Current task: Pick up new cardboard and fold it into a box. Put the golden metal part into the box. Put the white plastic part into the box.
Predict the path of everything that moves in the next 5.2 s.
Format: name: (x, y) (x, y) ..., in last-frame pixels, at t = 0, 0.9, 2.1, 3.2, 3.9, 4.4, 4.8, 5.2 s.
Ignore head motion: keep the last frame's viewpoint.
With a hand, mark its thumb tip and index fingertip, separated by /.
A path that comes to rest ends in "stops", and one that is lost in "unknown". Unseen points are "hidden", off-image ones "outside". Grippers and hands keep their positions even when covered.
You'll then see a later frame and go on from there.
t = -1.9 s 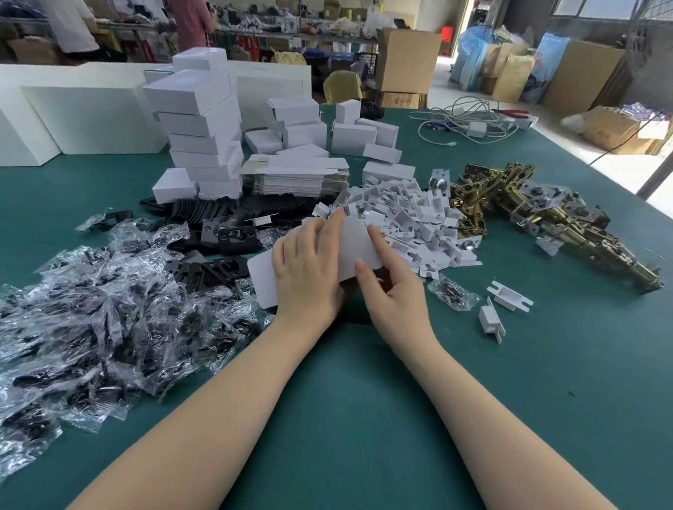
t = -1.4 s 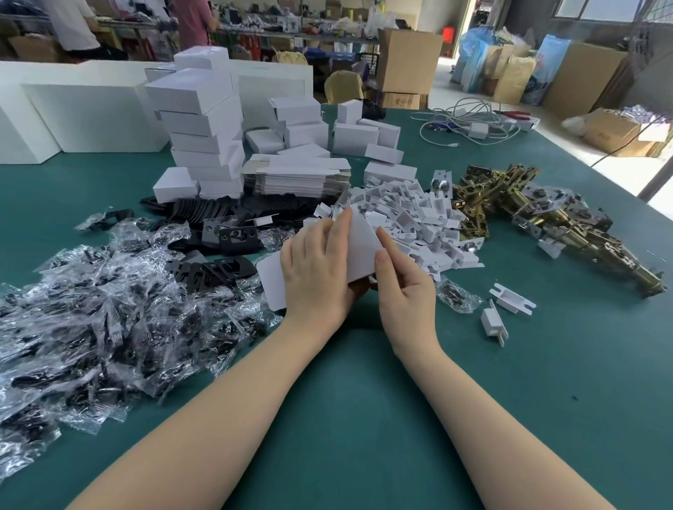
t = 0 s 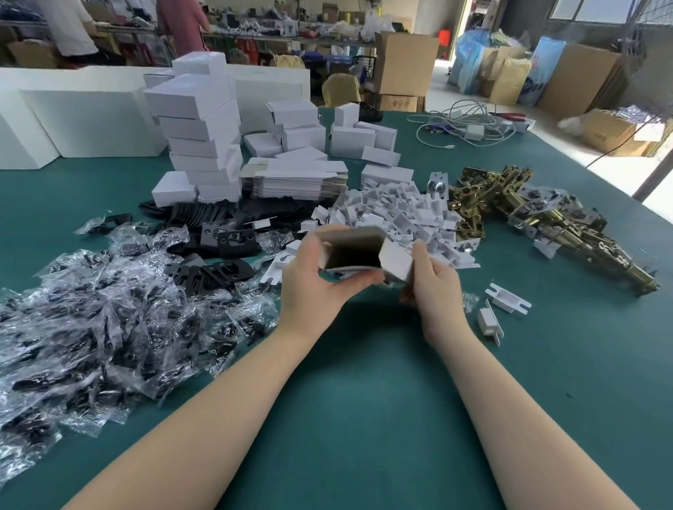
white cardboard box: (357, 256) (378, 265) (376, 260) (377, 264) (372, 260) stops
golden metal latch: hidden (496, 195) (498, 186) (388, 212) hidden hidden hidden hidden
white plastic part: hidden hidden hidden hidden hidden (411, 272) (410, 275) (424, 256)
left hand: (378, 270)/(346, 229) (391, 291)/(381, 251) (386, 286)/(378, 252) (381, 286)/(372, 255) (372, 280)/(365, 255) (370, 280)/(364, 255) (375, 279)/(367, 251) (374, 280)/(368, 251)
right hand: (415, 241)/(397, 276) (492, 204)/(495, 195) (493, 172)/(508, 185) (384, 181)/(388, 177) (428, 246)/(432, 248) (407, 272)/(400, 261) (408, 280)/(399, 269) (416, 256)/(420, 241)

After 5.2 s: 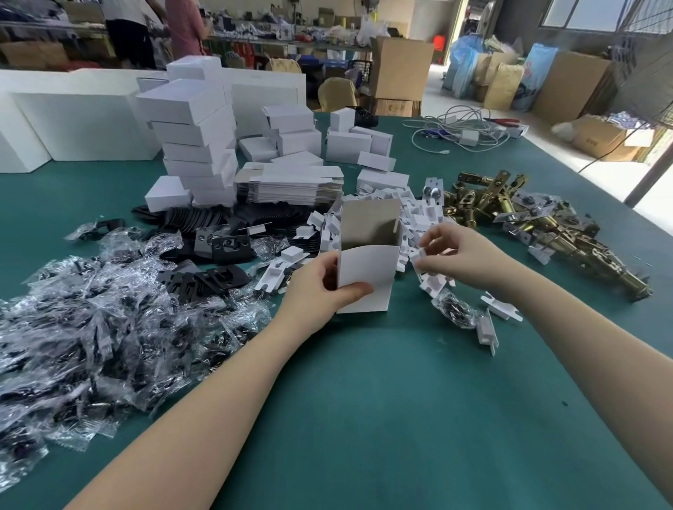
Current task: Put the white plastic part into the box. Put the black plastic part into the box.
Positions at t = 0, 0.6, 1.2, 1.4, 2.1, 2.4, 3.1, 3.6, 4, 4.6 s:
white plastic part: (420, 263) (405, 281) (418, 236) (411, 181) hidden hidden hidden hidden hidden hidden
black plastic plate: hidden hidden hidden hidden hidden hidden hidden (223, 221) (241, 203) (265, 189)
left hand: (370, 287)/(363, 258) (369, 287)/(362, 257) (368, 286)/(361, 256) (369, 286)/(361, 259) (370, 286)/(360, 260) (364, 282)/(356, 255) (232, 256)/(233, 246) (231, 210)/(223, 210) (237, 190)/(246, 200) (260, 203)/(260, 177)
right hand: (412, 263)/(416, 247) (408, 280)/(393, 269) (415, 241)/(409, 227) (409, 187)/(421, 153) (397, 226)/(393, 209) (383, 249)/(377, 262) (359, 277)/(363, 250) stops

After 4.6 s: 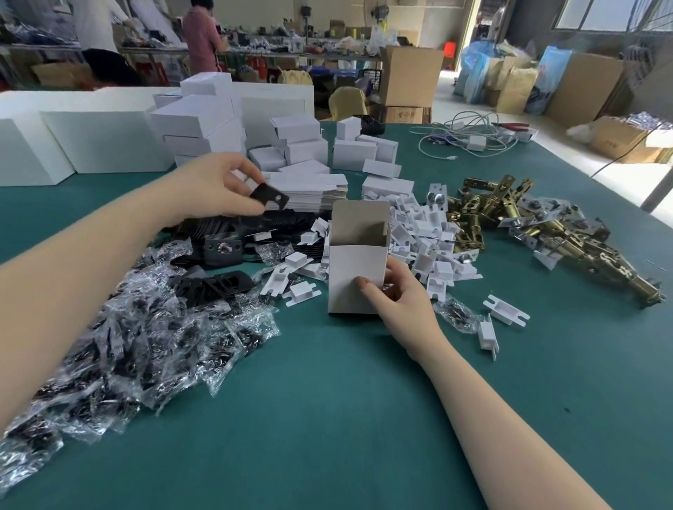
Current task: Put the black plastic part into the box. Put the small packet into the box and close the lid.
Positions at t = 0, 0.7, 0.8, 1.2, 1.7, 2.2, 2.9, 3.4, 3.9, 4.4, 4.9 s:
black plastic plate: (268, 197) (370, 245) (372, 243) (366, 238) hidden hidden hidden hidden hidden hidden hidden
small clear packet of screws: hidden hidden hidden hidden hidden (258, 324) (263, 328) (349, 210) hidden hidden hidden
left hand: (264, 211)/(263, 186) (367, 242)/(381, 240) (367, 239)/(381, 236) (365, 235)/(373, 237) (354, 241)/(366, 254) (255, 301)/(257, 293) (261, 342)/(251, 323) (345, 209)/(346, 194) (359, 222)/(376, 229) (354, 231)/(363, 198) (339, 251)/(335, 225)
right hand: (360, 280)/(365, 253) (356, 286)/(364, 257) (357, 286)/(364, 257) (357, 280)/(373, 250) (357, 278)/(372, 250) (359, 283)/(371, 253) (360, 283)/(369, 254) (358, 283)/(369, 256) (359, 281)/(369, 254) (359, 283)/(368, 255) (364, 279)/(383, 233)

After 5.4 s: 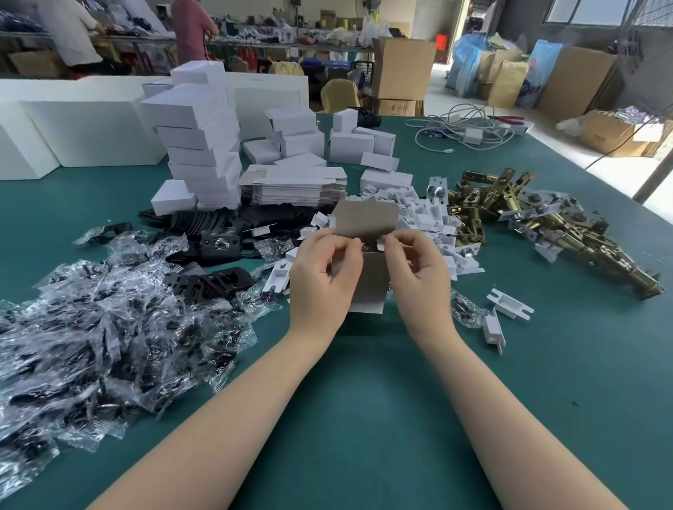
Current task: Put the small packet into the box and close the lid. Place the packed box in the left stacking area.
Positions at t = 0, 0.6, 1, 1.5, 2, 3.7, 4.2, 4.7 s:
white cardboard box: (368, 269) (363, 272) (362, 274) (362, 273) (361, 275) (108, 158) (171, 186) (163, 188)
left hand: (353, 242)/(358, 254) (343, 247)/(354, 235) (346, 252)/(349, 241) (348, 242)/(351, 232) (345, 246)/(353, 239) (90, 157)/(95, 167) (152, 188)/(148, 189) (256, 98)/(253, 67)
right hand: (387, 239)/(384, 238) (381, 253)/(382, 244) (380, 258)/(381, 247) (384, 246)/(382, 235) (378, 261)/(379, 246) (382, 273)/(374, 270) (381, 271)/(374, 270) (375, 282)/(371, 275)

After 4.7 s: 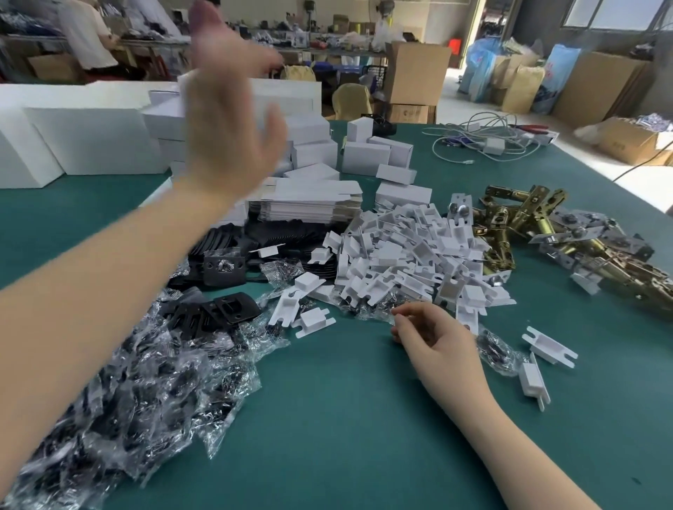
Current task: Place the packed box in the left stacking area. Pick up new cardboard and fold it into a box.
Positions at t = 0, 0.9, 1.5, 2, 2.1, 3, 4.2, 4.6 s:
flat white cardboard box blank: (310, 187) (342, 109) (383, 274) (377, 280) (376, 280) (375, 294) (373, 289) (360, 289)
left hand: (266, 111)/(264, 76) (282, 141)/(292, 123) (355, 299)/(362, 274) (348, 299)/(346, 272) (347, 299)/(345, 273) (395, 341)/(340, 260) (377, 324)/(352, 274) (365, 315)/(334, 266)
right hand: (396, 318)/(391, 311) (396, 316)/(391, 316) (422, 300)/(410, 309) (417, 322)/(429, 268) (415, 324)/(409, 277) (406, 329)/(398, 301) (408, 331)/(398, 310) (384, 326)/(386, 317)

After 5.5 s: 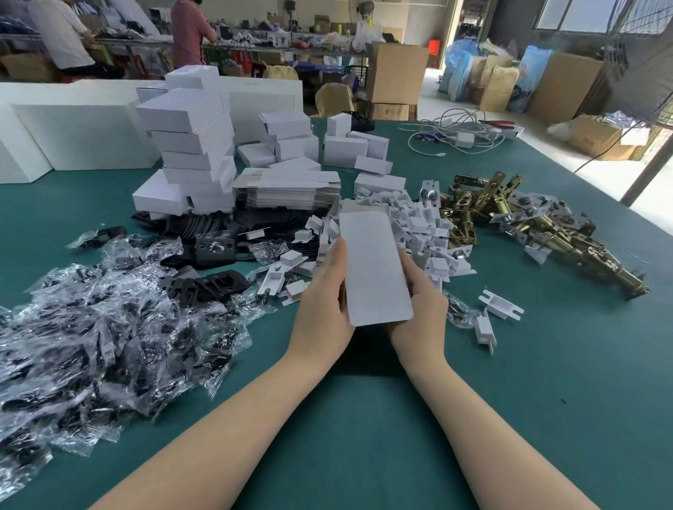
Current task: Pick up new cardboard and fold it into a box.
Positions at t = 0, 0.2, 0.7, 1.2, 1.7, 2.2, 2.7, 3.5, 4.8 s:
flat white cardboard box blank: (373, 264) (389, 266) (344, 272) (359, 267) (375, 281) (366, 289) (343, 269) (373, 319) (367, 339)
left hand: (363, 283)/(343, 230) (397, 305)/(368, 242) (323, 243)/(364, 251) (334, 260)/(350, 260) (363, 279)/(356, 266) (338, 256)/(325, 285) (297, 241)/(314, 245) (307, 236)/(329, 249) (347, 264)/(356, 272)
right hand: (375, 289)/(386, 243) (383, 280)/(391, 246) (357, 302)/(361, 252) (371, 295)/(376, 249) (399, 255)/(398, 291) (385, 263)/(394, 295) (350, 308)/(354, 257) (393, 261)/(392, 248) (381, 269)/(391, 248)

